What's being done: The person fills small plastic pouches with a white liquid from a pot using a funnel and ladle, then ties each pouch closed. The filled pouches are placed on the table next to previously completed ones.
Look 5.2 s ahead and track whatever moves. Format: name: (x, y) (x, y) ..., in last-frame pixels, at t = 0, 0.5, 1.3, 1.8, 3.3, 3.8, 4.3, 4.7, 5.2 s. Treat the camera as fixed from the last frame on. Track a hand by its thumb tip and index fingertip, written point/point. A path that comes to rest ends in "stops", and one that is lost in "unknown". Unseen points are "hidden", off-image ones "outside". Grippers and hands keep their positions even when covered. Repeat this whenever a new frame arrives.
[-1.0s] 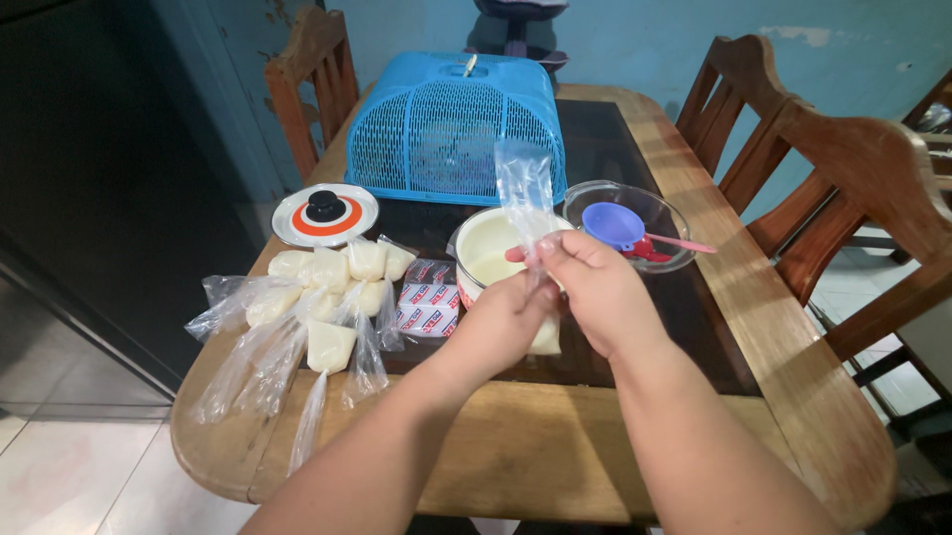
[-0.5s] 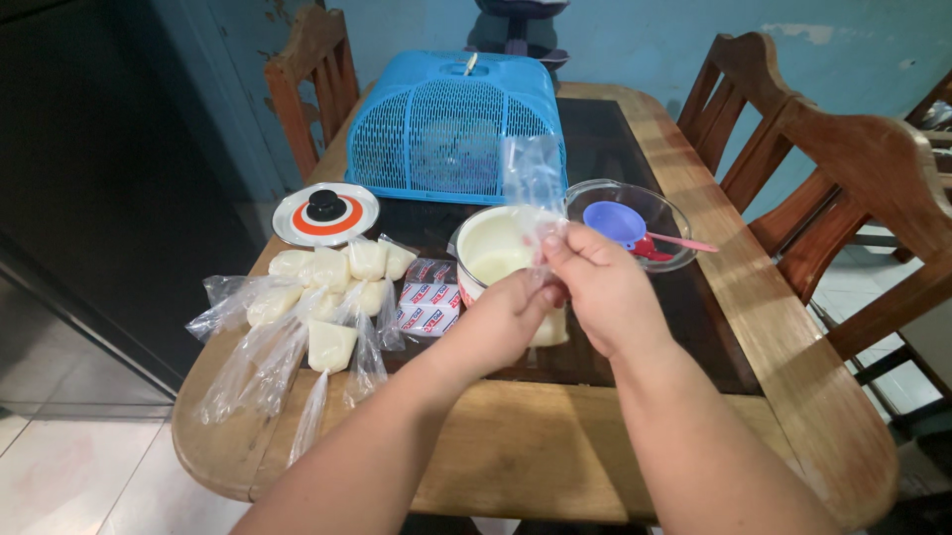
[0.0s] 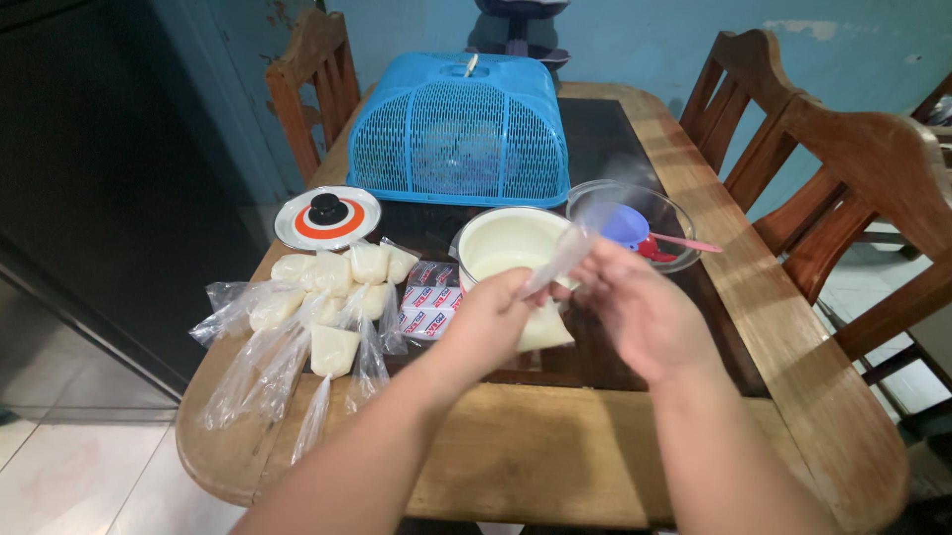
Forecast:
clear plastic pouch of white liquid: (543, 318) (562, 312) (547, 311) (551, 316) (536, 313) (518, 341) (598, 333) (538, 344) (535, 355)
left hand: (531, 301)/(547, 301) (549, 280)/(563, 286) (543, 268)/(565, 273) (543, 274)/(554, 283) (527, 285)/(543, 291) (545, 305)/(552, 317) (592, 303)/(593, 293) (521, 330)/(532, 321) (520, 350)/(529, 344)
right hand: (613, 261)/(566, 240) (576, 315)/(542, 302) (564, 305)/(524, 303) (528, 340)/(569, 288) (545, 361)/(538, 354) (628, 316)/(606, 295) (536, 356)/(522, 359) (557, 355)/(557, 369) (544, 332)/(542, 335)

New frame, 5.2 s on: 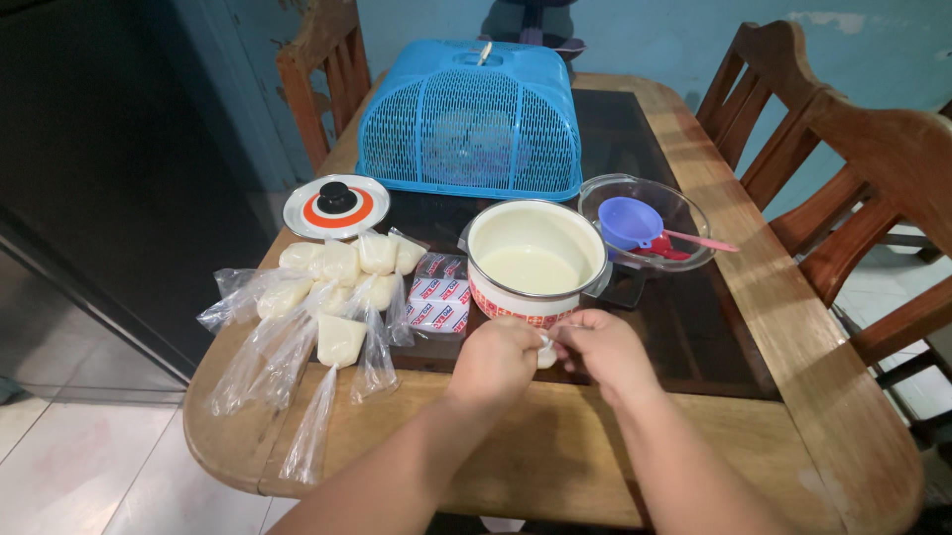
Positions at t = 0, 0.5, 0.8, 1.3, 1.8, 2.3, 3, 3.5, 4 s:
clear plastic pouch of white liquid: (546, 352) (545, 341) (541, 349) (536, 356) (534, 369) (530, 369) (537, 365) (546, 359) (549, 353)
right hand: (555, 330)/(553, 332) (555, 338)/(567, 310) (548, 329)/(565, 313) (549, 335)/(567, 328) (534, 349)/(539, 339) (543, 340)/(544, 336) (566, 331)/(556, 337) (565, 328)/(553, 328) (566, 323)/(550, 327)

